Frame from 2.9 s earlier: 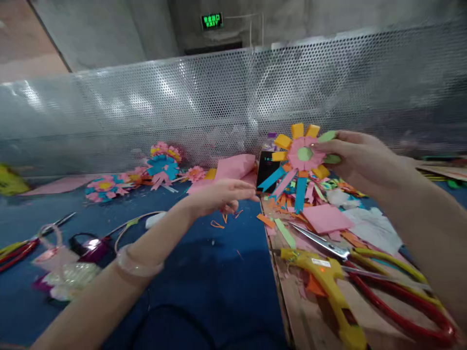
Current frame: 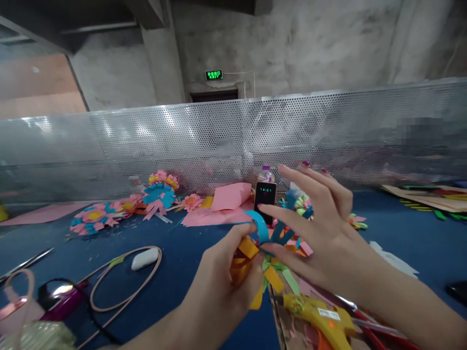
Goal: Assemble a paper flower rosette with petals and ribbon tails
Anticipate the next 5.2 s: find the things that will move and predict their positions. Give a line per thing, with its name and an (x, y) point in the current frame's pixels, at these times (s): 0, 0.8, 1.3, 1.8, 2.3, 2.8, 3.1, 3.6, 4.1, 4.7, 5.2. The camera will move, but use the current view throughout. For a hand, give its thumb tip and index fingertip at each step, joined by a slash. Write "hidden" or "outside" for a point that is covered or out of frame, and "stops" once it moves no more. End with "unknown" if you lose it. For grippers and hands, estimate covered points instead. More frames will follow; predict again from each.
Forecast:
paper flower rosette with yellow petals and blue ribbon tails: (261, 251) (274, 278) (264, 268) (259, 259) (258, 256) (258, 256) (256, 254) (252, 248) (251, 247) (256, 249) (255, 249)
left hand: (264, 255)/(264, 236) (277, 259)/(274, 241) (264, 253)/(261, 231) (258, 245)/(252, 220) (253, 242)/(247, 220) (254, 241)/(252, 221) (253, 239)/(248, 222) (247, 234)/(243, 216) (246, 233)/(242, 217) (250, 235)/(243, 217) (250, 235)/(244, 218)
right hand: (270, 240)/(267, 214) (284, 205)/(282, 213) (323, 172)/(325, 183) (273, 220)/(282, 229) (267, 228)/(268, 222) (272, 215)/(272, 220) (294, 191)/(292, 204) (273, 235)/(286, 244) (299, 197)/(312, 223) (263, 236)/(272, 238) (267, 234)/(270, 236)

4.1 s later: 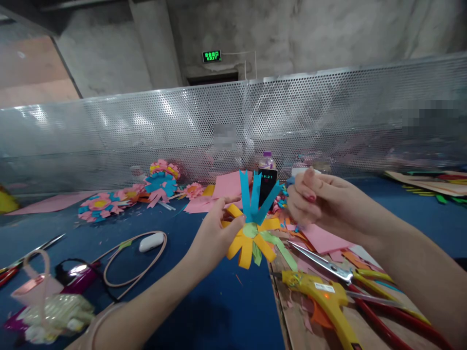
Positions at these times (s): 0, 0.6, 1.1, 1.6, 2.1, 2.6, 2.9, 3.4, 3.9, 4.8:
left hand: (245, 216)/(242, 201) (249, 217)/(243, 201) (249, 216)/(244, 201) (242, 209)/(238, 197) (242, 211)/(238, 195) (244, 212)/(237, 194) (244, 212)/(239, 195) (245, 213)/(239, 197) (257, 224)/(248, 205) (251, 216)/(243, 195)
right hand: (299, 177)/(311, 202) (262, 218)/(271, 219) (267, 216)/(270, 218) (281, 225)/(263, 222) (267, 225)/(258, 220) (280, 227)/(264, 225) (280, 229)/(264, 227) (276, 225)/(269, 221) (271, 222)/(267, 223) (277, 209)/(271, 206)

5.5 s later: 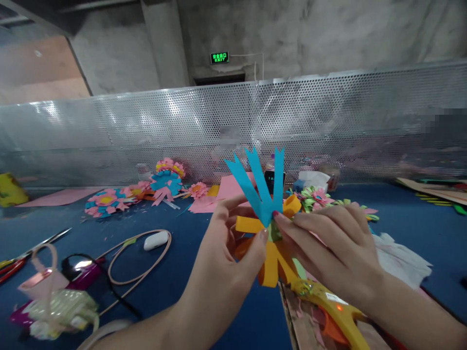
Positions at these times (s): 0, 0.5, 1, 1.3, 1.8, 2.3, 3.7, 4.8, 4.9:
paper flower rosette with yellow petals and blue ribbon tails: (271, 227) (264, 218) (254, 224) (251, 218) (291, 188) (298, 187) (294, 194) (292, 199) (292, 199)
left hand: (269, 228)/(255, 202) (257, 214)/(248, 197) (246, 215)/(247, 210) (244, 213)/(248, 216) (230, 254)/(238, 248) (231, 269)/(231, 277) unknown
right hand: (289, 234)/(278, 219) (315, 186)/(310, 194) (290, 194)/(290, 205) (276, 244)/(275, 253) (306, 184)/(304, 189) (313, 182)/(312, 188) (307, 191)/(308, 198) (304, 198)/(308, 206) (304, 199)/(307, 206)

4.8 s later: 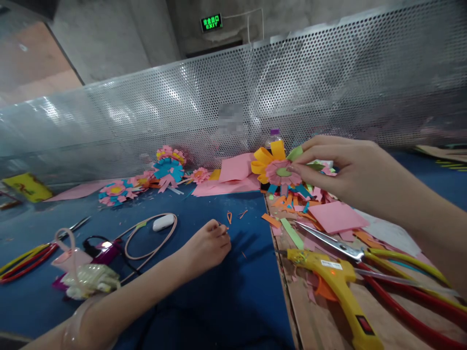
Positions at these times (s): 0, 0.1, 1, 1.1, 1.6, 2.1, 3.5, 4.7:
paper flower rosette with yellow petals and blue ribbon tails: (282, 173) (281, 174) (283, 174) (282, 175) (279, 179) (278, 180) (319, 143) (306, 157)
left hand: (229, 243)/(227, 248) (230, 244)/(227, 249) (240, 249)/(242, 252) (240, 250)/(242, 252) (239, 247)/(241, 251) (240, 249)/(241, 254) (283, 203)/(291, 190) (211, 185)/(209, 166)
right hand: (293, 171)/(298, 179) (293, 171)/(297, 179) (293, 172)/(293, 180) (292, 174)/(292, 181) (290, 177)/(289, 183) (289, 179)/(287, 184) (330, 139)/(328, 144) (315, 154)/(320, 161)

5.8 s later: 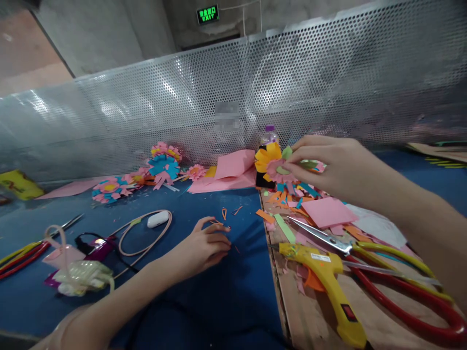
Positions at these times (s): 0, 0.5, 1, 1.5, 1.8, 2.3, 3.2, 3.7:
paper flower rosette with yellow petals and blue ribbon tails: (279, 170) (257, 191) (240, 209) (244, 205) (251, 187) (224, 250) stops
small orange paper loop: (216, 222) (216, 222) (216, 222) (216, 222) hidden hidden (240, 211) (243, 213)
left hand: (227, 253)/(234, 253) (223, 252)/(231, 254) (223, 253)/(237, 247) (225, 256)/(236, 240) (229, 236)/(230, 230) (217, 201)/(220, 203) (241, 215)/(241, 218) (240, 212)/(241, 215)
right hand: (287, 166)/(288, 173) (262, 196)/(264, 201) (255, 222)/(255, 222) (252, 215)/(255, 216) (256, 194)/(257, 200) (234, 234)/(230, 241) (239, 213)/(241, 218) (244, 211)/(244, 216)

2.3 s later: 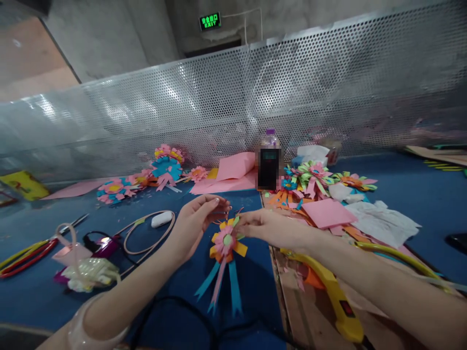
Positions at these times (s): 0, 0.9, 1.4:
left hand: (220, 201)/(224, 203) (244, 215)/(244, 218) (243, 212)/(244, 215)
right hand: (236, 233)/(232, 240) (241, 212)/(244, 218) (246, 211)/(246, 216)

